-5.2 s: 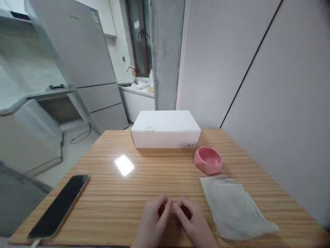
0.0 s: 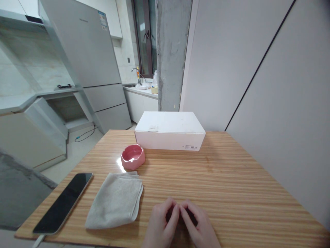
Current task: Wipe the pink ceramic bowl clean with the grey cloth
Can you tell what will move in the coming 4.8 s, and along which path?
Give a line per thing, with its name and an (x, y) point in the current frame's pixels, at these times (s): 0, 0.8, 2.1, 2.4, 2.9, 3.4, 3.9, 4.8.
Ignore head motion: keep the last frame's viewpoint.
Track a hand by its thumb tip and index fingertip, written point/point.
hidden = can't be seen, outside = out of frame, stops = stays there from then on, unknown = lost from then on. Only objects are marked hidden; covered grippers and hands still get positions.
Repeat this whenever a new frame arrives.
pink ceramic bowl: (133, 157) (133, 157) (133, 157) (133, 157) (133, 157) (134, 156) (160, 154) (172, 158)
left hand: (179, 205)/(179, 218) (179, 207)/(179, 219) (180, 206)/(180, 219) (180, 207)/(180, 220) (173, 203)/(173, 205) (140, 160)/(130, 148) (166, 160)/(159, 145) (162, 157)/(159, 152)
right hand: (179, 208)/(176, 215) (180, 208)/(176, 216) (180, 207)/(177, 216) (180, 208)/(177, 217) (180, 208)/(179, 220) (179, 208)/(181, 222) stops

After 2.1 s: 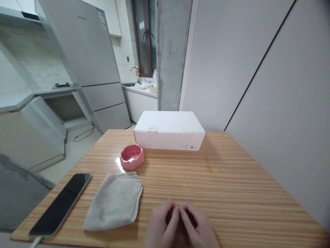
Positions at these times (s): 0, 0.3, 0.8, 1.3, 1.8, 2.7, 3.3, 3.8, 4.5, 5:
pink ceramic bowl: (132, 157) (132, 157) (132, 157) (133, 156) (159, 154) (172, 159) stops
grey cloth: (115, 202) (115, 202) (115, 202) (115, 202) (115, 202) (115, 202) (108, 204) (109, 196) (173, 202) (178, 173)
left hand: (179, 207)/(180, 220) (179, 208)/(179, 221) (172, 204)/(172, 206) (139, 160)/(129, 148) (166, 160)/(158, 145) (161, 157)/(158, 152) (137, 188)/(134, 196) (134, 175)/(129, 177) (184, 209)/(186, 206) (178, 170)/(166, 146)
right hand: (179, 208)/(176, 217) (179, 209)/(177, 218) (179, 209)/(178, 220) (179, 209)/(180, 223) (179, 209)/(180, 222) (179, 210)/(181, 223) (177, 210)/(178, 221) (177, 211)/(177, 222) (186, 191)/(175, 197) unknown

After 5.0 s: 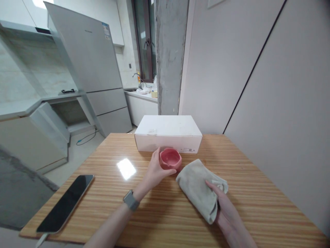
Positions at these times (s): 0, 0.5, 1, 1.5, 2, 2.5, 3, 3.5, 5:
pink ceramic bowl: (171, 161) (171, 162) (170, 172) (167, 178) (165, 184) (170, 175) (166, 182) (170, 172) (170, 163)
grey cloth: (172, 172) (176, 150) (174, 152) (173, 158) (173, 162) (178, 158) (176, 162) (181, 158) (180, 157)
left hand: (176, 172)/(164, 149) (178, 171)/(169, 151) (162, 153)/(169, 154) (165, 156)/(171, 160) (168, 159)/(174, 166) (170, 163)/(175, 159) (169, 161)/(172, 167) (169, 160)/(180, 165) (171, 163)/(178, 159)

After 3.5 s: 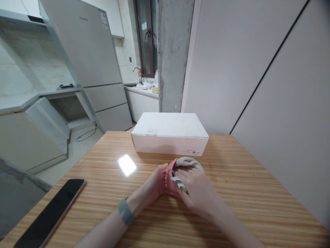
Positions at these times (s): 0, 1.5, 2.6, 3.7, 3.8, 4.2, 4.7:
pink ceramic bowl: (171, 179) (171, 169) (165, 190) (166, 191) (167, 185) (167, 186) (168, 180)
grey cloth: (186, 171) (186, 170) (180, 180) (180, 179) (181, 176) (182, 178) (183, 174)
left hand: (170, 165)/(182, 171) (172, 169)/(181, 165) (168, 165)/(181, 170) (172, 168)/(180, 171) (172, 169)/(181, 168) (168, 165)/(180, 169) (172, 171)/(179, 164)
right hand: (175, 185)/(171, 180) (174, 186)/(169, 173) (173, 201)/(164, 189) (175, 199)/(167, 193) (175, 195)/(168, 190) (176, 200)/(167, 191) (174, 192)/(167, 182)

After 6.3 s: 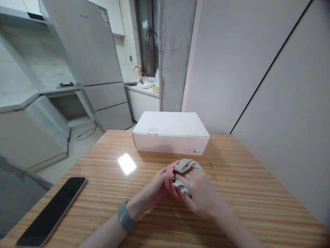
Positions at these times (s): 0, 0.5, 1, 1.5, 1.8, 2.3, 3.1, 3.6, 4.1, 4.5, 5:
pink ceramic bowl: (167, 188) (166, 192) (168, 181) (171, 177) (168, 185) (172, 177) (170, 177) (165, 190) (169, 182) (163, 194) (166, 182)
grey cloth: (185, 173) (181, 180) (184, 174) (185, 171) (183, 177) (186, 171) (185, 172) (179, 182) (185, 176) (178, 184) (182, 177)
right hand: (178, 190)/(171, 184) (174, 199)/(168, 195) (175, 193)/(168, 184) (176, 185)/(169, 178) (176, 196)/(170, 191) (177, 187)/(169, 177) (177, 190)/(169, 180) (174, 208)/(165, 199) (175, 196)/(168, 186) (173, 207)/(166, 201) (175, 195)/(169, 188)

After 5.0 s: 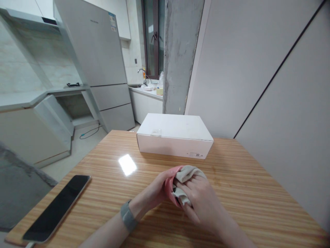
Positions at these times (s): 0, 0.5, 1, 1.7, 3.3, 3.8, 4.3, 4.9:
pink ceramic bowl: (170, 185) (171, 182) (168, 190) (167, 191) (168, 186) (169, 184) (172, 175) (170, 183)
left hand: (177, 169)/(188, 169) (178, 170)/(186, 170) (177, 168)/(185, 174) (175, 167)/(184, 172) (177, 169)/(178, 176) (173, 165)/(185, 170) (178, 172)/(182, 165) (178, 171)/(186, 171)
right hand: (179, 197)/(173, 190) (179, 194)/(172, 188) (176, 200)/(168, 194) (176, 199)/(169, 193) (175, 198)/(168, 192) (176, 196)/(170, 190) (178, 186)/(173, 183) (176, 195)/(174, 197)

